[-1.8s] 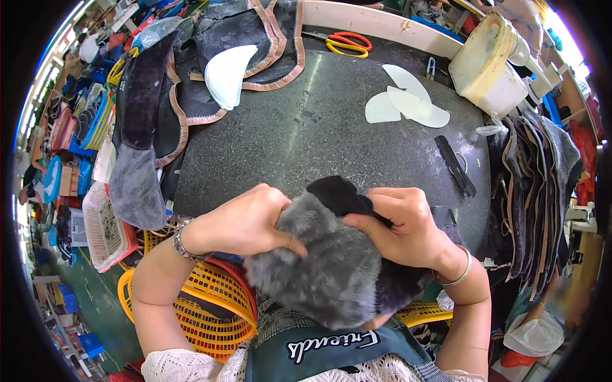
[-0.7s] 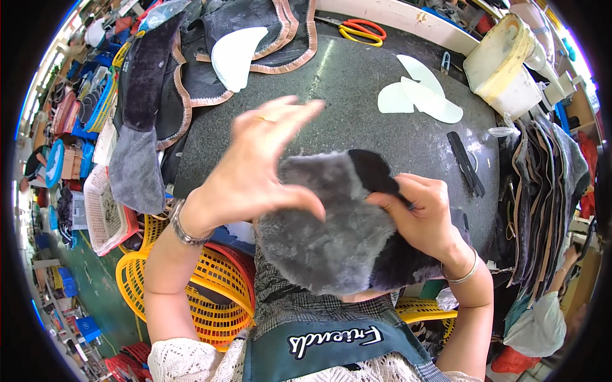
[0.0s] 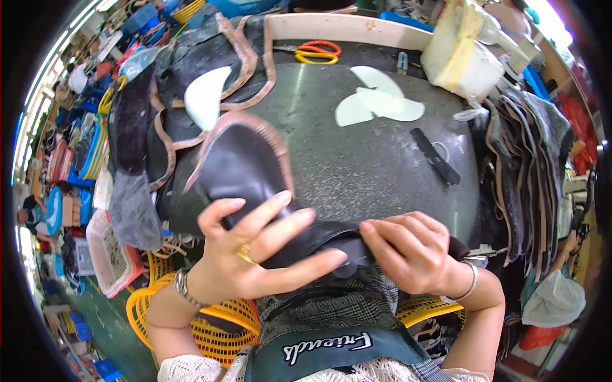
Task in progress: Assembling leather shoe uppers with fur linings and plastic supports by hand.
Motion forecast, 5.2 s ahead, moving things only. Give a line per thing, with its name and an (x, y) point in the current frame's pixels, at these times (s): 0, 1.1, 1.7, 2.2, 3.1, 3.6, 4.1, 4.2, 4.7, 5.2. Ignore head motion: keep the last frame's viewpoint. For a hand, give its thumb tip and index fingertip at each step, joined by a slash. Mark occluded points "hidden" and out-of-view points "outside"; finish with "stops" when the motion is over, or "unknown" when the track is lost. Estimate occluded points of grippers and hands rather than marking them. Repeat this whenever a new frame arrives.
black leather shoe upper with grey fur lining: (277, 215) (542, 165) hidden hidden hidden hidden hidden hidden hidden hidden
black leather shoe upper with tan edging: (203, 55) (203, 55) (203, 65) (185, 29) (306, 199) (341, 198) (364, 219) (364, 219) (377, 230) (353, 239)
stack of white plastic toe supports: (205, 95) (205, 95) (205, 95) (227, 116) (269, 153) (185, 134) (193, 131) stops
black reinforcing strip: hidden hidden hidden hidden hidden hidden (418, 142) (421, 151) (457, 223) (411, 197)
left hand: (296, 260)/(324, 252) (285, 65)/(275, 49) (214, 52)/(217, 45) (168, 23)/(176, 19) (270, 140)/(267, 97) (163, 130)/(153, 108) (418, 131)/(423, 125) (422, 138)/(422, 134) (399, 202)/(405, 187) (395, 207)/(408, 184)
right hand: (378, 248)/(372, 226) (550, 150)/(554, 140) (435, 112)/(430, 98) (247, 96)/(251, 82) (350, 276)/(333, 223) (390, 246)/(376, 225) (425, 160)/(425, 151) (426, 163)/(426, 158) (462, 232)/(470, 224) (409, 237)/(416, 235)

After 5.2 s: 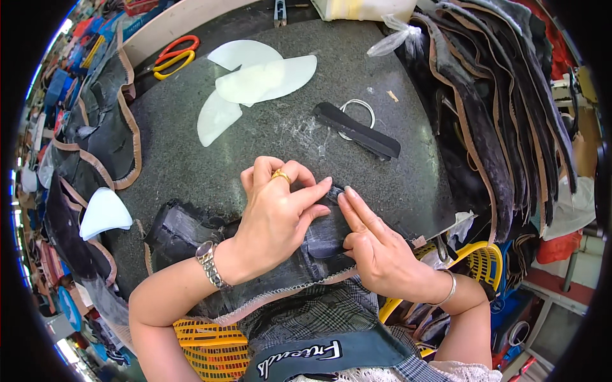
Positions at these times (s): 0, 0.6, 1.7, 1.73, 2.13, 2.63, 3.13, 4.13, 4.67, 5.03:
black leather shoe upper with tan edging: (287, 263) (309, 258) (322, 256) (323, 256) (306, 261) (249, 265) (249, 265) (249, 265) (249, 265) (232, 266)
black reinforcing strip: (337, 196) (371, 218) (370, 207) (372, 208) (370, 208) (369, 222) stops
notched white plastic heel support: (266, 80) (266, 80) (266, 80) (266, 80) (266, 80) (257, 81) (285, 27) (312, 321) (317, 255) (328, 250)
left hand: (319, 214)/(327, 181) (315, 224)/(329, 208) (316, 226)/(330, 213) (315, 226)/(333, 211) (315, 229)/(350, 210) (216, 139)/(227, 110) (238, 138)/(229, 99) (265, 327)/(267, 323) (276, 267)/(280, 256) (316, 302)/(309, 252)
right hand: (351, 246)/(359, 241) (378, 266)/(385, 262) (390, 216)/(396, 217) (393, 219)/(400, 221) (414, 251)/(398, 231) (304, 76)/(291, 66) (346, 19)/(336, 26) (381, 317)/(373, 299) (371, 237)/(361, 232) (364, 336)/(361, 325)

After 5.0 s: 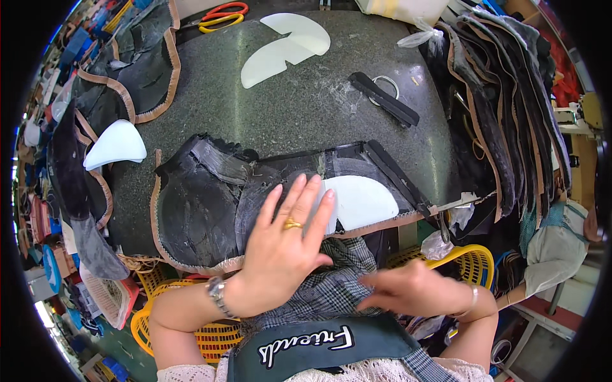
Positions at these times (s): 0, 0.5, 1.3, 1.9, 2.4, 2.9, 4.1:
black leather shoe upper with tan edging: (253, 196) (250, 187) (249, 181) (202, 200) stops
stack of white plastic toe supports: (117, 145) (117, 145) (117, 145) (105, 157) (106, 146) (123, 157) (120, 162)
notched white plastic heel support: (346, 201) (333, 170) (334, 181) (223, 213) stops
single white plastic toe support: hidden hidden hidden hidden hidden (82, 153) (150, 140)
left hand: (324, 260)/(330, 195) (324, 194)/(325, 171) (222, 211)/(209, 181) (109, 173)/(108, 163) (112, 183)/(92, 162) (109, 159)/(114, 153) (104, 185)/(108, 158)
right hand: (371, 301)/(369, 287) (350, 192)/(347, 164) (368, 207)/(358, 160) (124, 152)/(124, 149) (92, 164)/(103, 163) (103, 150)/(120, 155) (182, 177)/(183, 164)

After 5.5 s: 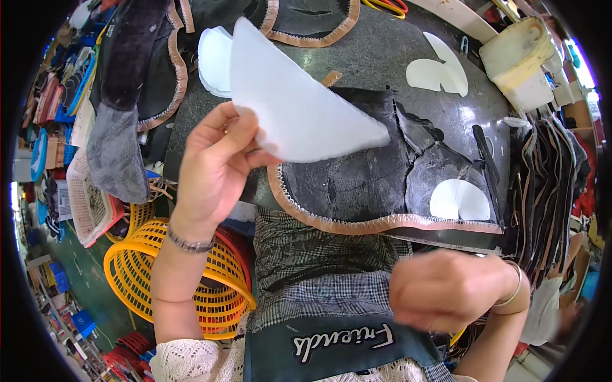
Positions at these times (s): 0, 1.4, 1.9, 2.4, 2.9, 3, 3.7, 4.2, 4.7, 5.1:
black leather shoe upper with tan edging: (392, 172) (459, 203) (408, 206) (374, 175) (360, 266) (360, 266) (360, 266) (403, 183) (329, 228) (329, 229)
single white plastic toe support: (292, 110) (321, 219) (321, 219) (321, 219) (321, 219) (321, 219) (321, 219) (321, 219) hidden hidden
grey and purple fur lining: (122, 91) (122, 91) (122, 91) (125, 58) (274, 152) (308, 200) (421, 269) (418, 286) (289, 295) (263, 295)
left hand: (244, 118)/(255, 111) (397, 134)/(406, 117) (388, 122)/(382, 114) (149, 97)/(120, 50) (217, 251)/(223, 197) (290, 319)/(294, 280) (378, 269)/(410, 262) (368, 118)/(350, 115) (238, 241)/(248, 216) (222, 237)/(238, 215)
right hand: (404, 325)/(396, 314) (429, 145)/(409, 141) (397, 167)/(402, 135) (387, 176)/(388, 128) (284, 6)/(215, 101) (294, 178)/(271, 168) (440, 294)/(440, 272) (411, 331)/(405, 321) (283, 287)/(297, 272) (257, 274)/(276, 260)

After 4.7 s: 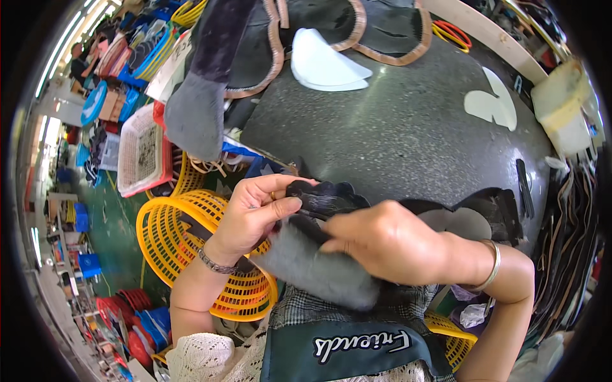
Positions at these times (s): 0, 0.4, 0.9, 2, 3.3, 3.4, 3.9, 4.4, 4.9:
black leather shoe upper with tan edging: (382, 205) (386, 197) (416, 197) (481, 220) (416, 227) (415, 225) (489, 225) (461, 234) (497, 194)
grey and purple fur lining: (330, 263) (296, 254) (301, 251) (326, 254) (388, 269) (392, 264) (399, 265) (400, 257) (426, 252)
left hand: (298, 205)/(313, 186) (285, 198)/(305, 183) (282, 198)/(307, 182) (320, 210)/(327, 205) (350, 242)/(359, 229) (347, 241)/(366, 230) (376, 254)/(382, 238) (374, 212)/(387, 206) (386, 225)/(399, 214)
right hand: (328, 252)/(344, 242) (310, 233)/(329, 225) (316, 215)/(330, 211) (363, 229)/(371, 231) (421, 255)/(424, 250) (420, 258)/(425, 258) (410, 233)/(419, 235) (421, 268)/(426, 256) (423, 224)/(438, 230)

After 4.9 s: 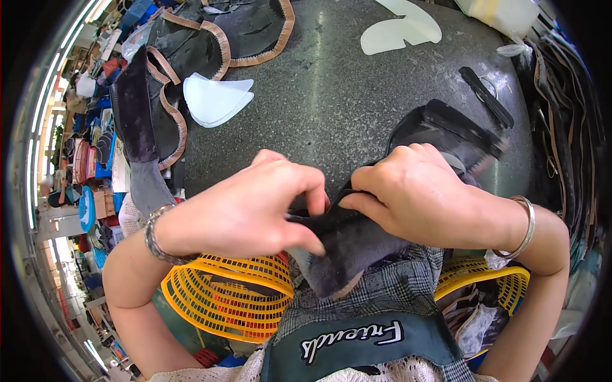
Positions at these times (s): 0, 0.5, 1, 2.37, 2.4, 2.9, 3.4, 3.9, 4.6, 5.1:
black leather shoe upper with tan edging: (421, 134) (420, 101) (422, 103) (427, 68) (429, 68) (399, 251) (402, 252) (369, 210) (383, 191) (359, 142)
grey and purple fur lining: (349, 244) (367, 216) (399, 191) (408, 166) (409, 163) (420, 150) (411, 165) (398, 146) (386, 142) (366, 79)
left hand: (310, 225)/(309, 214) (334, 201)/(349, 178) (350, 195)/(355, 177) (402, 124)/(408, 100) (403, 119)/(408, 96) (383, 96)/(384, 71) (419, 101)/(412, 80) (348, 106)/(344, 87) (368, 256)/(378, 243) (301, 197)/(316, 184)
right hand: (354, 207)/(383, 202) (389, 166)/(413, 162) (430, 133)/(434, 118) (454, 89)/(467, 85) (455, 91)/(470, 86) (499, 101)/(513, 75) (458, 136)/(470, 116) (502, 131)/(502, 126) (433, 192)/(429, 142) (412, 110)/(397, 100)

